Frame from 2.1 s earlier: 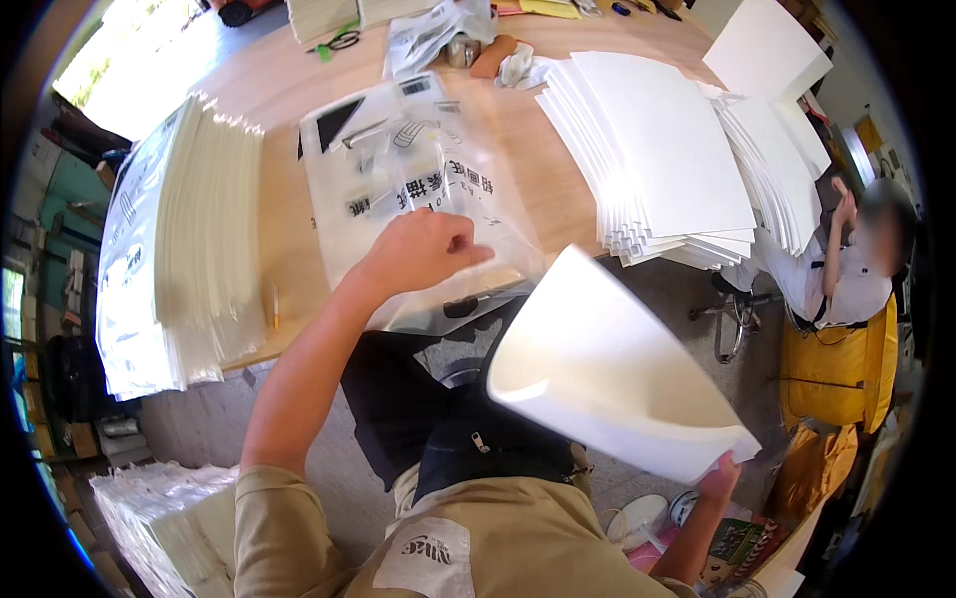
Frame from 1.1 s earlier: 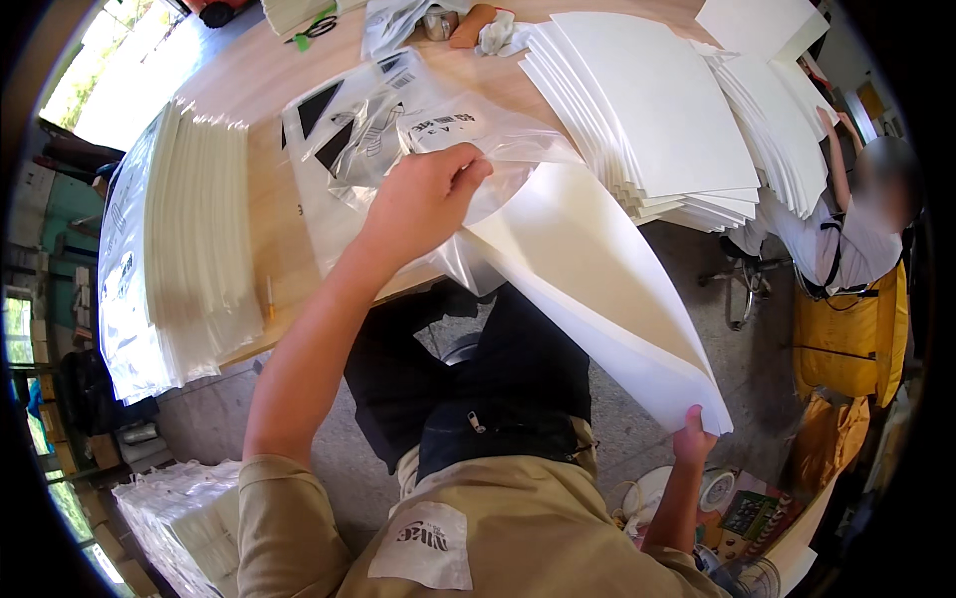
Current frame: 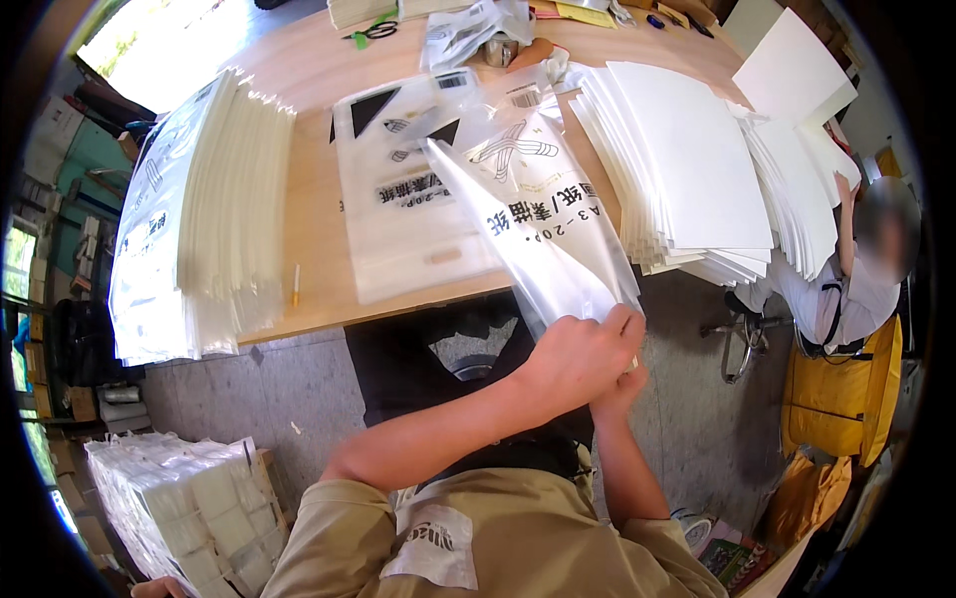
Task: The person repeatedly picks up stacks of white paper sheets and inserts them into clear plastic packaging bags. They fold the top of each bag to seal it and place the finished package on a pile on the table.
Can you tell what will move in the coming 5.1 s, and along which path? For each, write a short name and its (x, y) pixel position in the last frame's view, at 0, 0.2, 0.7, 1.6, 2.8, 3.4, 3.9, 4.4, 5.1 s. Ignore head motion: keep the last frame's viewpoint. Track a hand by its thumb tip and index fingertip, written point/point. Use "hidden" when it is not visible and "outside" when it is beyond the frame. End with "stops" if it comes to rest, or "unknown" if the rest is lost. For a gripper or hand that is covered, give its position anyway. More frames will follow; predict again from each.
stack of white paper sheets: (550, 247) (545, 233) (535, 232) (535, 202) (478, 186) (468, 212) (467, 207) (470, 200) (455, 180)
clear printed plastic bag: (541, 206) (535, 195) (518, 211) (526, 179) (475, 194) (468, 214) (467, 210) (470, 204) (460, 199)
left hand: (610, 353)/(622, 323) (606, 353)/(613, 300) (557, 361)/(508, 275) (481, 317)/(479, 313) (453, 337)/(458, 339) (424, 338)/(406, 329) (500, 294)/(510, 261) (521, 291)/(524, 281) (502, 348)/(508, 322)
right hand: (598, 347)/(613, 325) (601, 332)/(609, 312) (614, 318)/(614, 301) (612, 299)/(605, 281) (515, 270)/(535, 253) (532, 277)/(531, 262) (537, 267)/(533, 258) (529, 267)/(530, 256) (533, 247)/(539, 233)

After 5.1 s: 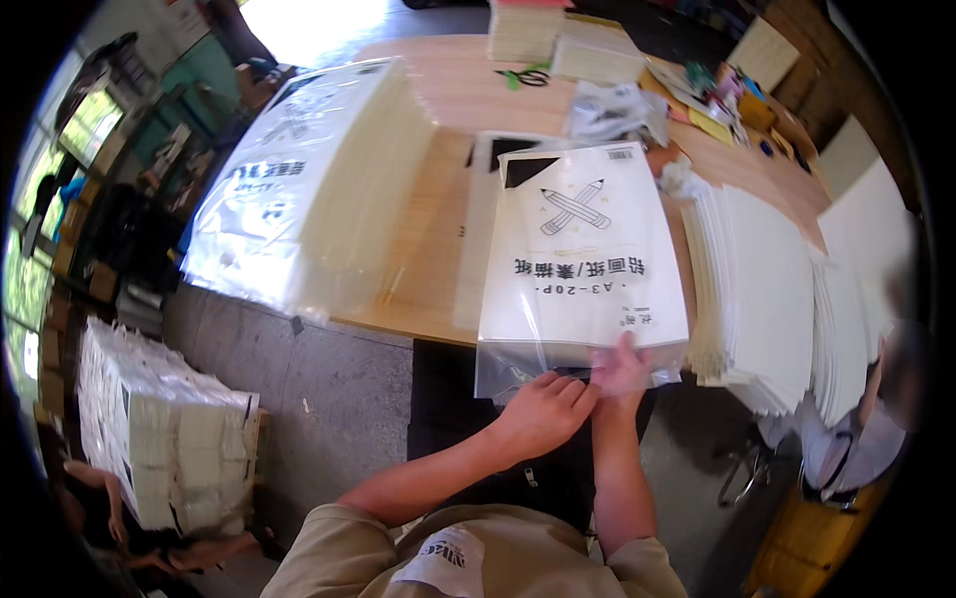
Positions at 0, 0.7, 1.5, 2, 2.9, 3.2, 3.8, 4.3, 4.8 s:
stack of white paper sheets: (580, 251) (297, 104) (278, 166) stops
clear printed plastic bag: (580, 269) (295, 113) (274, 172) stops
clear printed plastic bag: (478, 239) (478, 239) (478, 239) (478, 239) (478, 239) (574, 244) (563, 238) (565, 241) (596, 256)
left hand: (576, 408)/(590, 388) (268, 228)/(280, 208) (234, 279)/(225, 249) (559, 375)/(573, 352) (557, 341)/(555, 307) (553, 326)/(550, 316) (552, 304)/(535, 298) (528, 210)/(525, 210) (583, 288)/(586, 285)
right hand: (624, 331)/(630, 320) (337, 143)/(358, 125) (339, 371)/(324, 351) (719, 385)/(730, 368) (577, 360)/(592, 327) (572, 360)/(589, 324) (557, 302)/(553, 305) (585, 316)/(581, 321) (591, 344)/(595, 328)

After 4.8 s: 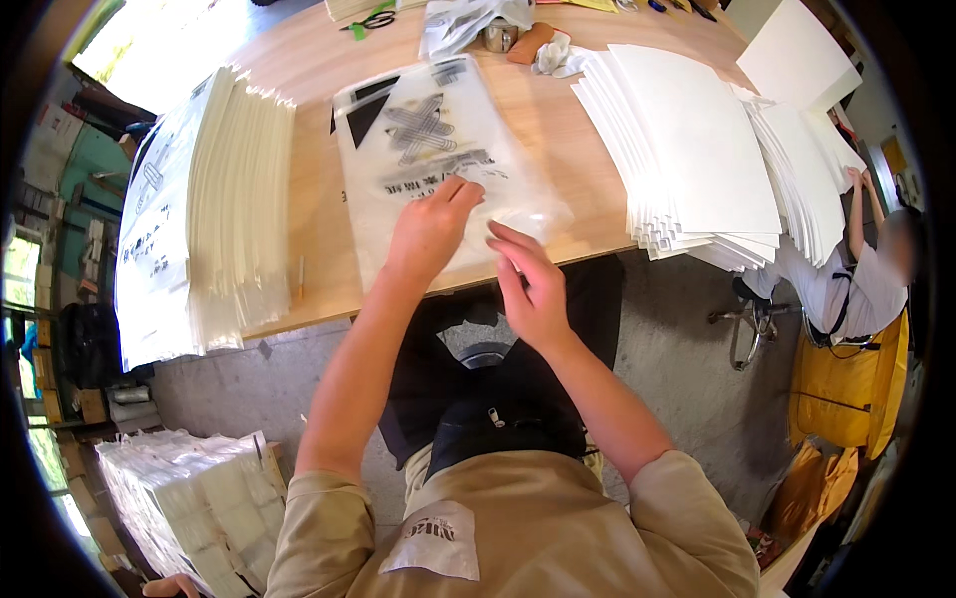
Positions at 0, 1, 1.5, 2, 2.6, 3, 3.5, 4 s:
clear printed plastic bag: (445, 167) (487, 210) (518, 201) (496, 211) (477, 200) (466, 171) (493, 181) (472, 165)
left hand: (471, 205)/(473, 200) (578, 342)/(595, 319) (582, 379)/(601, 351) (538, 377)/(553, 349) (504, 356)/(514, 329) (485, 315)/(498, 296) (504, 317)/(516, 298) (499, 271)/(511, 256)
right hand: (502, 261)/(500, 243) (466, 150)/(463, 143) (462, 108)/(465, 104) (439, 111)/(462, 88) (440, 117)/(460, 92) (413, 88)/(430, 62) (423, 113)/(435, 86) (454, 103)/(461, 76)

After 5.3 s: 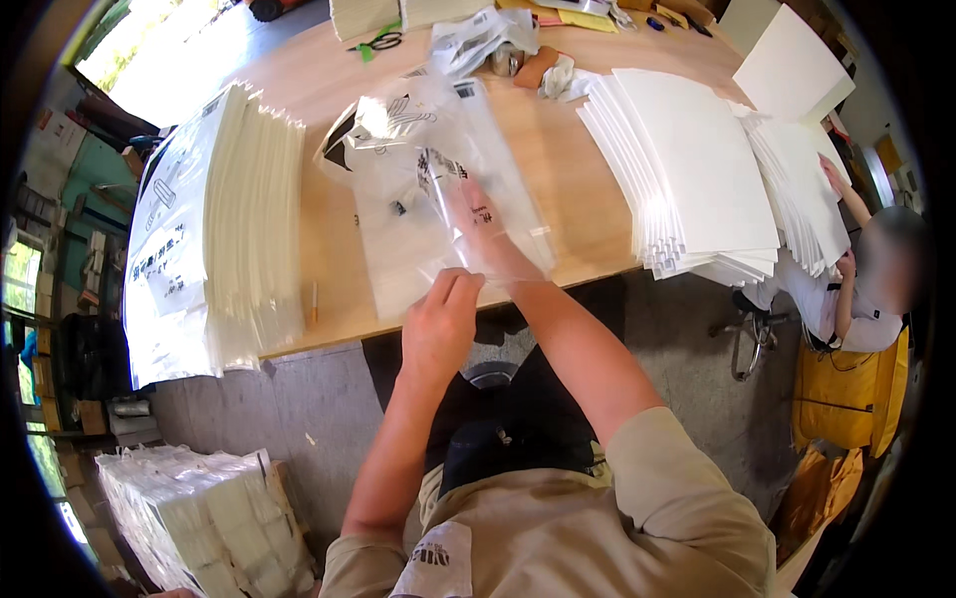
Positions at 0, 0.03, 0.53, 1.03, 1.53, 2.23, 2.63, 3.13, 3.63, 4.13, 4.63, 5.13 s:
clear printed plastic bag: (441, 187) (440, 187) (429, 195) (416, 222) stops
stack of white paper sheets: hidden hidden (693, 167) (693, 167) (688, 162) (685, 236) (673, 237) (692, 241) (598, 234) (518, 252) (498, 246) (494, 251)
left hand: (470, 292)/(474, 283) (464, 291)/(466, 286) (440, 281)/(440, 273) (471, 329)/(467, 311) (481, 355)/(479, 340) (622, 229)/(622, 233) (628, 236)/(628, 225) (639, 228)/(632, 217) (589, 256)/(580, 237) (523, 268)/(522, 261) (520, 263)/(513, 252) (500, 250)/(507, 244)
right hand: (442, 198)/(447, 174) (439, 214)/(442, 189) (442, 301)/(439, 271) (703, 259)/(690, 259) (695, 242)/(692, 252) (654, 343)/(654, 363) (738, 329)/(718, 309) (730, 317)/(737, 306) (650, 357)/(633, 327) (598, 368)/(561, 336) (567, 356)/(558, 327) (567, 353)/(555, 326)

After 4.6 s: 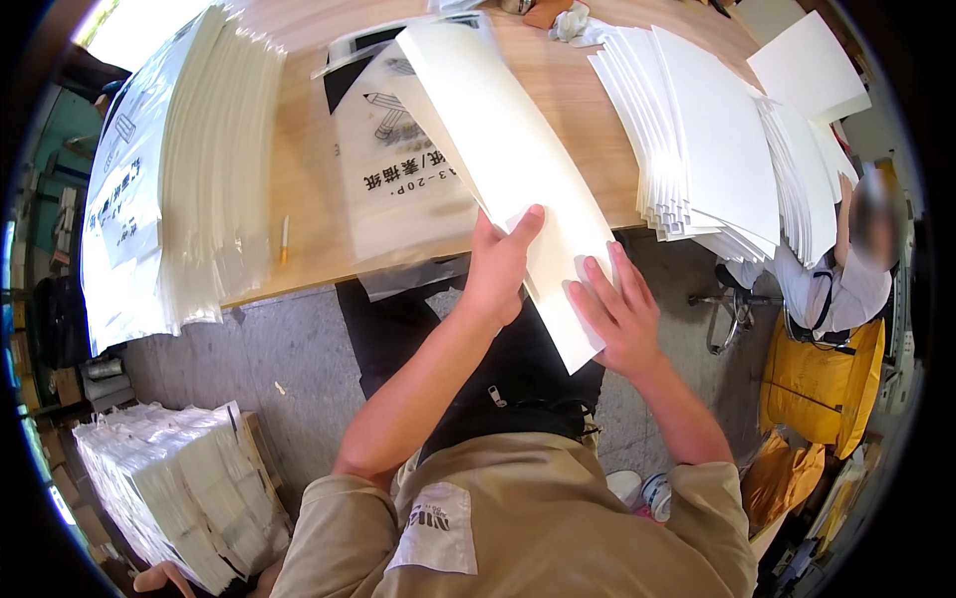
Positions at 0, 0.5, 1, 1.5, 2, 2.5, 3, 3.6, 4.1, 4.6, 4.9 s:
clear printed plastic bag: (400, 161) (400, 161) (400, 161) (400, 161) (425, 152) (423, 152) (434, 146) (434, 139) (392, 124) (421, 143) (422, 145)
stack of white paper sheets: (515, 182) (511, 187) (507, 190) (619, 168) (675, 179) (649, 254) (662, 235) (666, 255) (625, 259) (648, 277) (616, 288)
left hand: (538, 205)/(527, 193) (518, 187)/(521, 183) (525, 194)/(520, 188) (472, 285)/(463, 243) (458, 242)/(442, 237) (487, 224)/(462, 213) (463, 237)/(463, 231) (498, 192)/(491, 200) (452, 185)/(464, 172) (484, 200)/(485, 169) (497, 201)/(502, 198)
right hand: (575, 315)/(573, 282) (577, 312)/(571, 280) (581, 307)/(575, 281) (679, 282)/(689, 259) (723, 325)/(719, 303) (717, 384)/(709, 355) (713, 347)/(697, 314) (701, 374)/(696, 343) (676, 373)/(677, 349) (696, 382)/(685, 355) (677, 384)/(668, 358)

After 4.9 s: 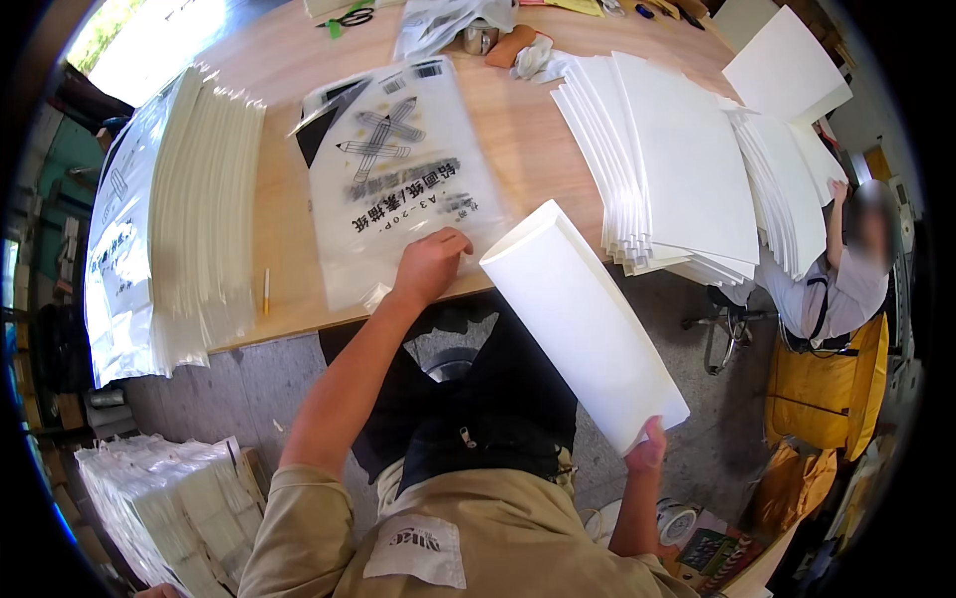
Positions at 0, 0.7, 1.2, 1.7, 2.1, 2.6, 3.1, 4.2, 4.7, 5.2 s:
clear printed plastic bag: (396, 191) (400, 191) (405, 198) (415, 198) (414, 201) (413, 207) (412, 210) (417, 206) (401, 196) (397, 196)
stack of white paper sheets: (586, 326) (563, 320) (563, 320) (585, 325) (579, 306) (584, 323) (583, 323) (601, 317) (600, 311) (597, 302)
left hand: (459, 248)/(463, 245) (470, 259)/(474, 227) (427, 233)/(465, 204) (441, 228)/(474, 198) (470, 261)/(496, 212) (469, 258)/(496, 228) (460, 268)/(491, 226) (437, 248)/(457, 222) (414, 278)/(420, 262) (413, 276)/(417, 242)
right hand: (655, 418)/(647, 391) (636, 404)/(635, 381) (639, 411)/(648, 392) (666, 433)/(671, 411) (643, 422)/(644, 395) (639, 425)/(644, 405) (642, 424)/(646, 403) (655, 422)/(656, 398) (658, 416)/(656, 390) (660, 408)/(658, 382)

